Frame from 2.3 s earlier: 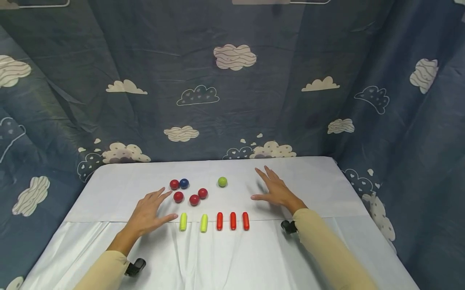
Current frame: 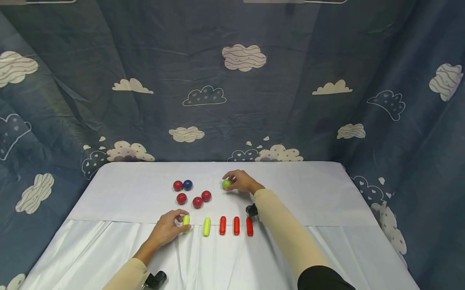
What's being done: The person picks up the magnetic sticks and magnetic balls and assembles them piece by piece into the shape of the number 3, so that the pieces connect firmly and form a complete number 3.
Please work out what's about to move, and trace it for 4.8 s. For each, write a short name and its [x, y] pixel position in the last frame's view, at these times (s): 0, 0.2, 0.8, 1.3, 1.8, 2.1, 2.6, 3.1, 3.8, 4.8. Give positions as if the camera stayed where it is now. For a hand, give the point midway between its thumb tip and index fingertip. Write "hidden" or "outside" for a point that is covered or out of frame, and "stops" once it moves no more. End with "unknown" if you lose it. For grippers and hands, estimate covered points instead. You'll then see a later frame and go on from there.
yellow-green magnetic stick: [186, 224] [186, 223] [186, 224] [185, 223] [185, 223] [184, 222] [196, 226] [215, 240] [224, 252] [224, 250]
left hand: [196, 220] [196, 220] [196, 220] [193, 221] [193, 222] [193, 222] [206, 227] [225, 241] [234, 253] [234, 251]

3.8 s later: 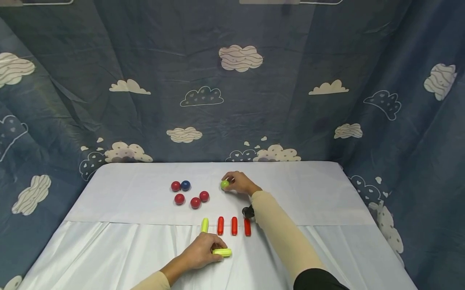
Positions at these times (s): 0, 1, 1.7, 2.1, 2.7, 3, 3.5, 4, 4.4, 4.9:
green magnetic ball: [225, 184] [225, 184] [236, 180] [243, 187] [249, 209] [248, 219] [245, 235] [241, 243] [239, 247] [238, 248]
right hand: [231, 184] [231, 183] [241, 180] [248, 186] [253, 208] [253, 218] [251, 234] [247, 243] [245, 247] [243, 247]

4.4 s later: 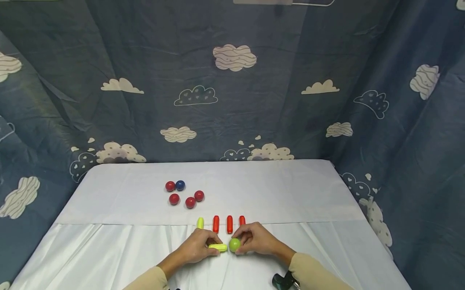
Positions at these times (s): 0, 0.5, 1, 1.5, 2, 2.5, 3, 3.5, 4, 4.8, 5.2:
left hand: [228, 248] [229, 248] [229, 247] [229, 247] [228, 247] [218, 236] [195, 206] [184, 197] [185, 199] [183, 200] [182, 204]

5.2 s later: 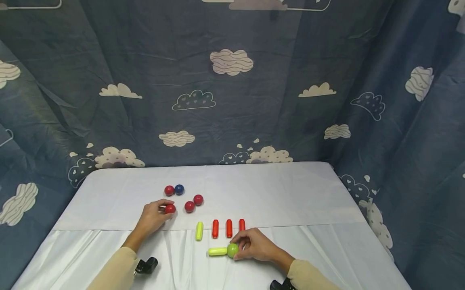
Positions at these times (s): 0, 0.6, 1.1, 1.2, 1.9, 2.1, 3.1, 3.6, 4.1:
red magnetic ball: [170, 209] [174, 216] [183, 230] [185, 231] [195, 245] [198, 248] [201, 250] stops
left hand: [180, 208] [184, 216] [193, 230] [194, 232] [205, 246] [208, 248] [214, 250] [220, 248] [222, 249]

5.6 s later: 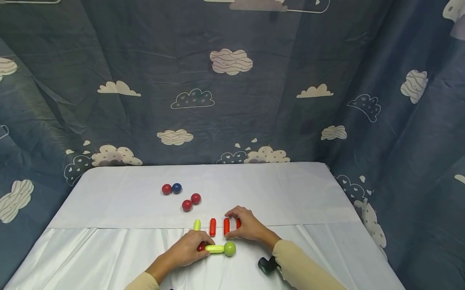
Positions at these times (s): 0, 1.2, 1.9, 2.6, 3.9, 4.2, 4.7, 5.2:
right hand: [231, 225] [236, 222] [237, 219] [235, 226] [234, 224] [234, 215] [222, 203] [209, 194]

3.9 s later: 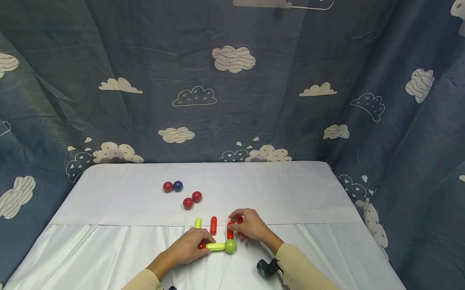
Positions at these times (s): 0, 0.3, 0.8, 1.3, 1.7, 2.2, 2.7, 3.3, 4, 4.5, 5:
red magnetic ball: [197, 197] [197, 197] [197, 197] [197, 197] [197, 197] [197, 197] [199, 196] [210, 197] [225, 211] [230, 216] [230, 217]
right hand: [235, 222] [235, 214] [224, 202] [210, 192] [204, 195] [202, 198] [204, 198] [215, 198] [230, 212] [236, 218] [235, 218]

